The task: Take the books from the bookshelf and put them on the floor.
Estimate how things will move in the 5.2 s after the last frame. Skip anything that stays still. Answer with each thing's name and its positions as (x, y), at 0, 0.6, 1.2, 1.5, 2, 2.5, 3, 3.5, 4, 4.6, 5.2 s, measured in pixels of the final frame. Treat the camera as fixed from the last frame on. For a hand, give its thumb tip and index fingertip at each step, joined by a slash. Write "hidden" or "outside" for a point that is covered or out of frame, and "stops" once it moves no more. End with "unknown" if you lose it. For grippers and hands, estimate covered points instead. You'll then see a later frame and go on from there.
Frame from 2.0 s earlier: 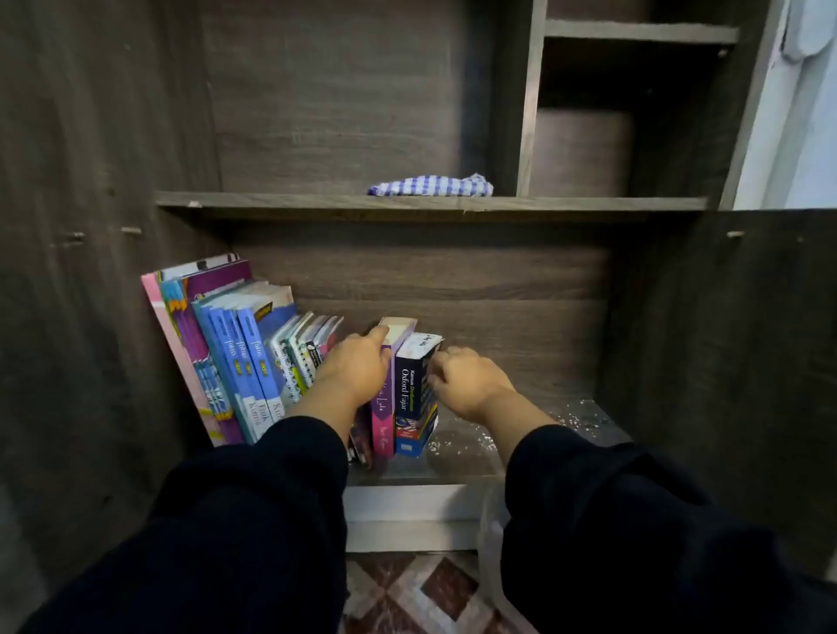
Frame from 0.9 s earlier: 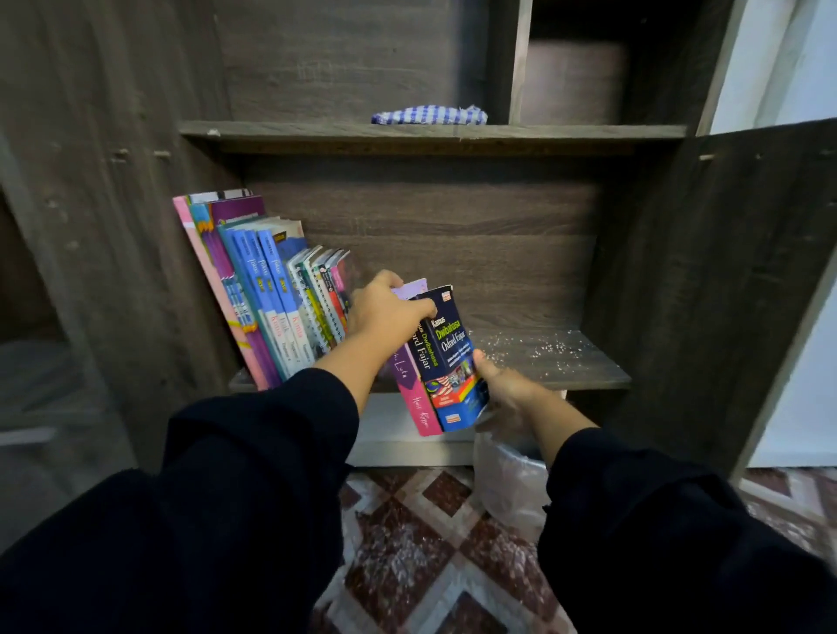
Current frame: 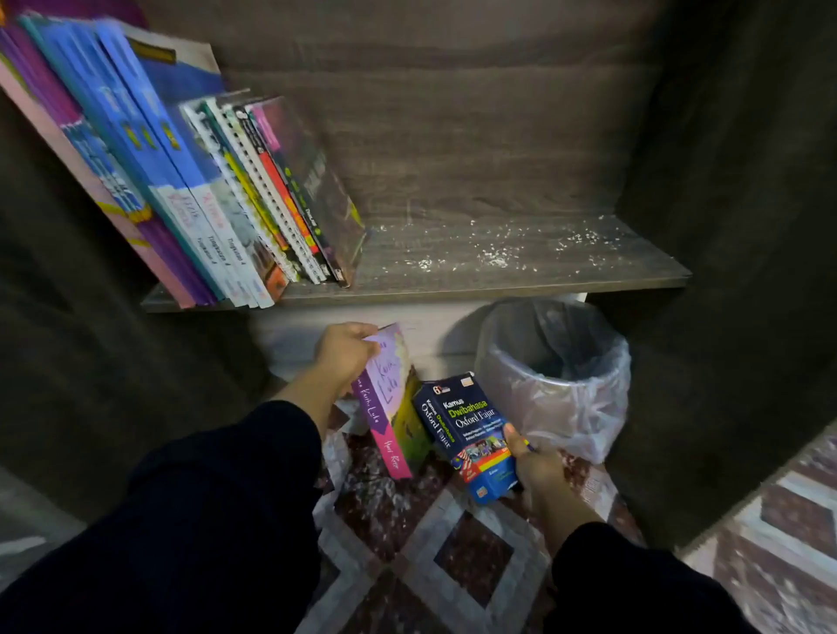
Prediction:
pink and green novel: (392, 400) (404, 369) (464, 443) (466, 443) (463, 444) (470, 439) (468, 468) stops
dark blue Oxford dictionary: (468, 437) (458, 467) (455, 482) (456, 483) (467, 492) (479, 502) stops
dark Thailand comic books: (306, 191) (306, 191) (306, 191) (306, 191) (306, 191) (306, 191) (306, 191) (306, 191) (328, 202) (337, 197) (399, 300)
left hand: (376, 349)/(376, 332) (375, 327)/(380, 323) (425, 369)/(424, 369) (423, 404)/(410, 423) (444, 427)/(451, 445) (444, 417)/(454, 439) (370, 317)/(365, 324) (322, 224)/(314, 225) (324, 207)/(290, 205) (323, 183)/(292, 180) (346, 293)/(347, 297)
right hand: (502, 432)/(500, 451) (492, 436)/(489, 453) (482, 456)/(485, 469) (477, 462)/(490, 469) (495, 440)/(499, 453) (496, 451)/(493, 462) (453, 341)/(458, 354) (390, 247)/(387, 251) (386, 248)/(383, 251) (376, 245)/(367, 284) (449, 322)/(451, 338)

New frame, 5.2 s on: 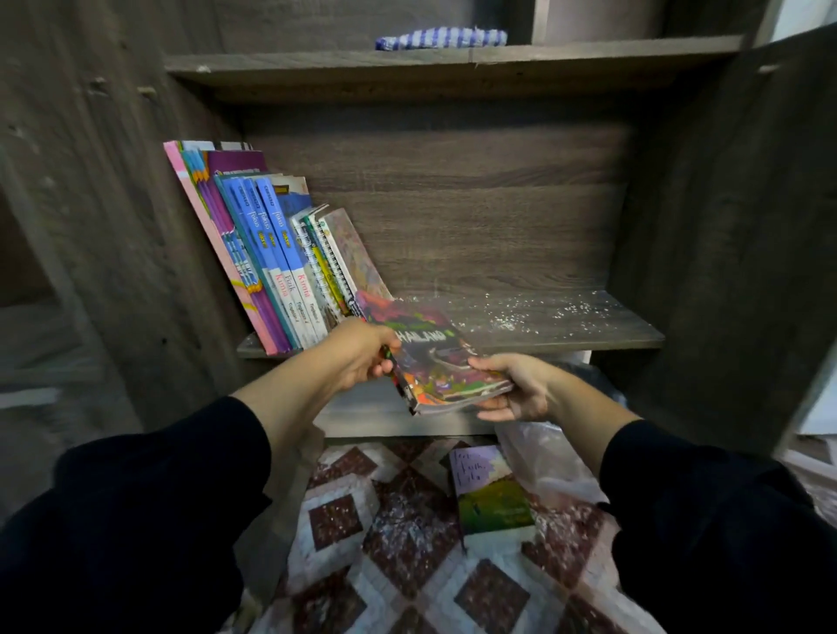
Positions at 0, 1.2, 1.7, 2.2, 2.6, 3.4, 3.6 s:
dark Thailand comic books: (429, 353) (478, 460) (480, 465) (468, 438) stops
cartoon-cover spiral notebooks: (348, 265) (348, 265) (348, 265) (348, 265) (353, 265) (377, 263) (400, 278)
left hand: (394, 343)/(396, 345) (437, 462)/(450, 462) (446, 457)/(452, 458) (367, 326)/(375, 329) (361, 293)/(346, 298) (367, 261)/(352, 258) (378, 276)/(379, 278)
right hand: (468, 367)/(469, 379) (502, 482)/(514, 490) (511, 485)/(513, 480) (459, 364)/(463, 371) (430, 323)/(425, 321) (435, 286)/(432, 321) (458, 289)/(447, 316)

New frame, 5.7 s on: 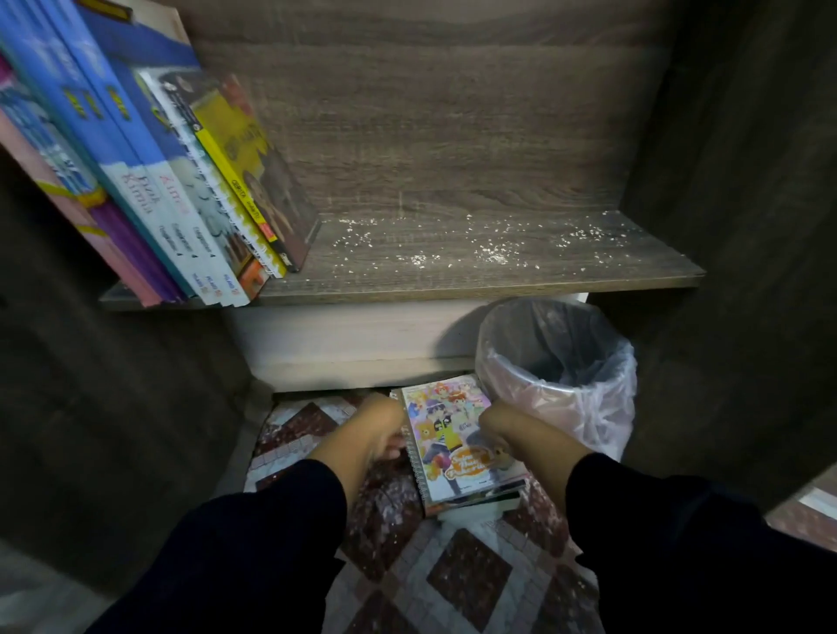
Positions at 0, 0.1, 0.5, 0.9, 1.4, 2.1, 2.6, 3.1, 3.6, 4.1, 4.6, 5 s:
yellow Cerita Hantu book bundle: (238, 173) (238, 173) (238, 173) (239, 160) (258, 171) (311, 181) (387, 375) (420, 420) (450, 425) stops

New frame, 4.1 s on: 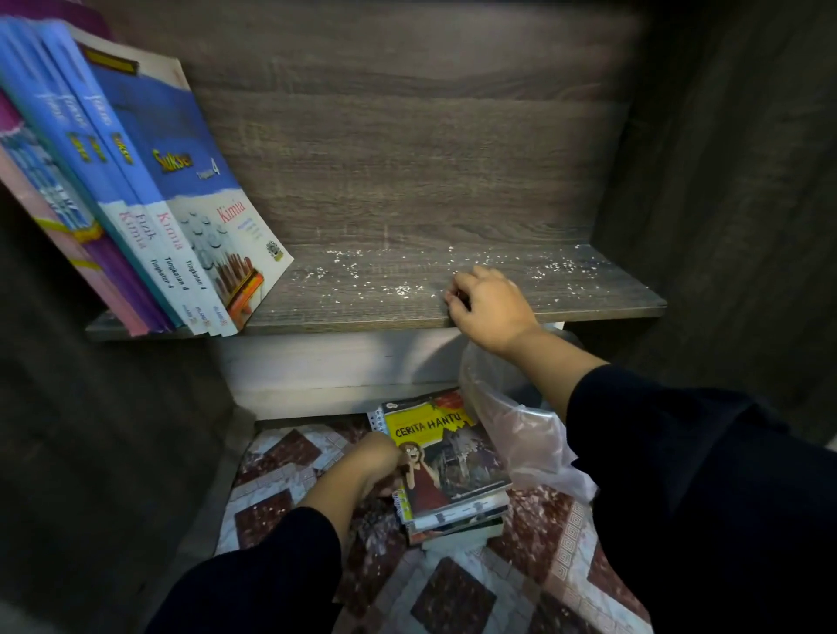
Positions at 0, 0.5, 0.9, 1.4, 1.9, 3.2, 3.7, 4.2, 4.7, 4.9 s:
yellow Cerita Hantu book bundle: (442, 455) (421, 459) stops
blue and white Fokus Kimia textbooks: (180, 183) (180, 183) (180, 183) (197, 189) (286, 201) (310, 510) (339, 522) (331, 522) (334, 510) (334, 510)
blue and white Fokus Kimia textbooks: (111, 203) (111, 203) (111, 203) (111, 203) (111, 203) (111, 203) (111, 203) (111, 203) (111, 203) (122, 153)
left hand: (399, 460)/(401, 468) (218, 287)/(224, 289) (195, 222)/(123, 206) (189, 197)/(123, 165) (239, 178)/(240, 185) (241, 534)/(234, 524) (280, 511)/(274, 510) (206, 463)/(207, 454) (152, 213)/(104, 190) (165, 200)/(105, 194)
right hand: (450, 294)/(455, 293) (417, 299)/(409, 302) (356, 296)/(341, 298) (329, 286)/(318, 294) (399, 226)/(365, 232) (347, 550)/(351, 550) (373, 525)/(376, 521) (325, 499)/(325, 470) (258, 298)/(234, 281) (248, 316)/(208, 311)

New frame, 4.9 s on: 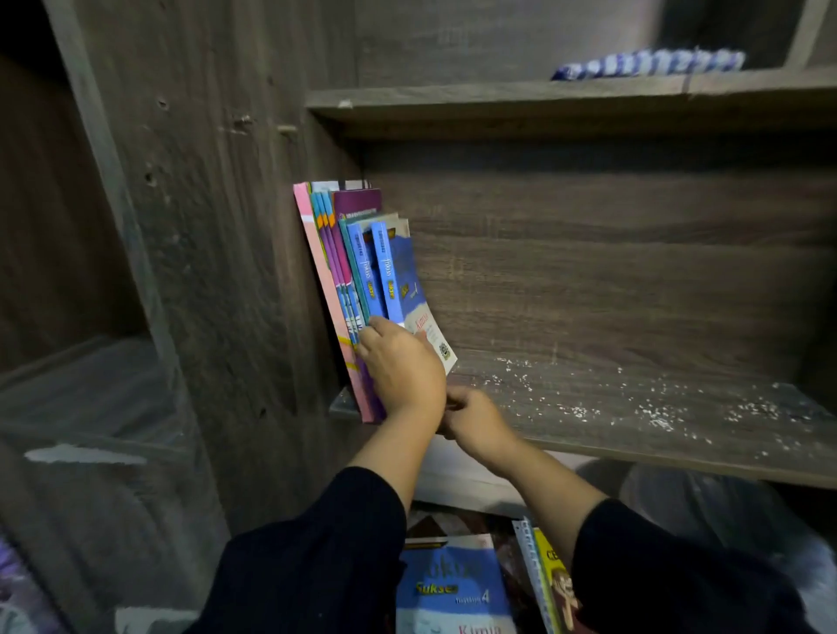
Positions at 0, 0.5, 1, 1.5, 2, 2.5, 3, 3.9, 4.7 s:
blue and white Fokus Kimia textbooks: (405, 301) (413, 316) (452, 348) (476, 613) outside (449, 618) (452, 616) outside outside
teal Pendidikan Islam book: (356, 275) (356, 275) (356, 275) (356, 275) (356, 275) (356, 275) (356, 275) (386, 292) (443, 362)
left hand: (415, 327)/(375, 319) (413, 306)/(380, 298) (408, 309)/(395, 317) (388, 474)/(384, 494) (387, 581)/(385, 601) (403, 585)/(402, 577) (403, 566)/(406, 567) (401, 342)/(374, 337) (413, 400)/(424, 395)
right hand: (449, 419)/(425, 414) (433, 397)/(423, 432) (536, 387)/(497, 382) (569, 527)/(553, 526) (546, 632)/(534, 627) outside outside/(494, 614) (488, 422)/(481, 412) (534, 415)/(513, 411)

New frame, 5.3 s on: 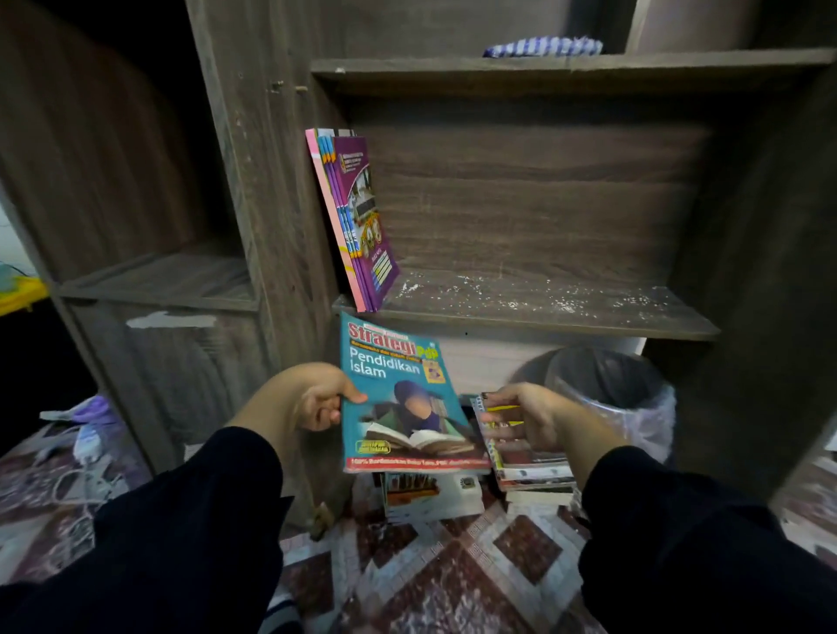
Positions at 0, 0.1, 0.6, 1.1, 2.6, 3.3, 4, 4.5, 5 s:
teal Pendidikan Islam book: (407, 396) (400, 418) (425, 440) (419, 458) stops
purple Buku Nota notebooks: (361, 222) (361, 222) (361, 222) (361, 222) (371, 213) (431, 314) (411, 393) (416, 451) (421, 427)
left hand: (361, 405)/(363, 408) (359, 420)/(360, 425) (396, 435)/(397, 435) (385, 405)/(378, 404) (365, 214)/(349, 200) (389, 303)/(398, 297) (358, 393)/(362, 391) (368, 451)/(372, 450) (383, 418)/(383, 412)
right hand: (488, 402)/(485, 406) (489, 400)/(486, 403) (498, 408)/(496, 410) (487, 417)/(484, 415) (435, 270)/(418, 297) (500, 314)/(509, 322) (485, 391)/(488, 396) (471, 449)/(477, 447) (468, 430)/(473, 430)

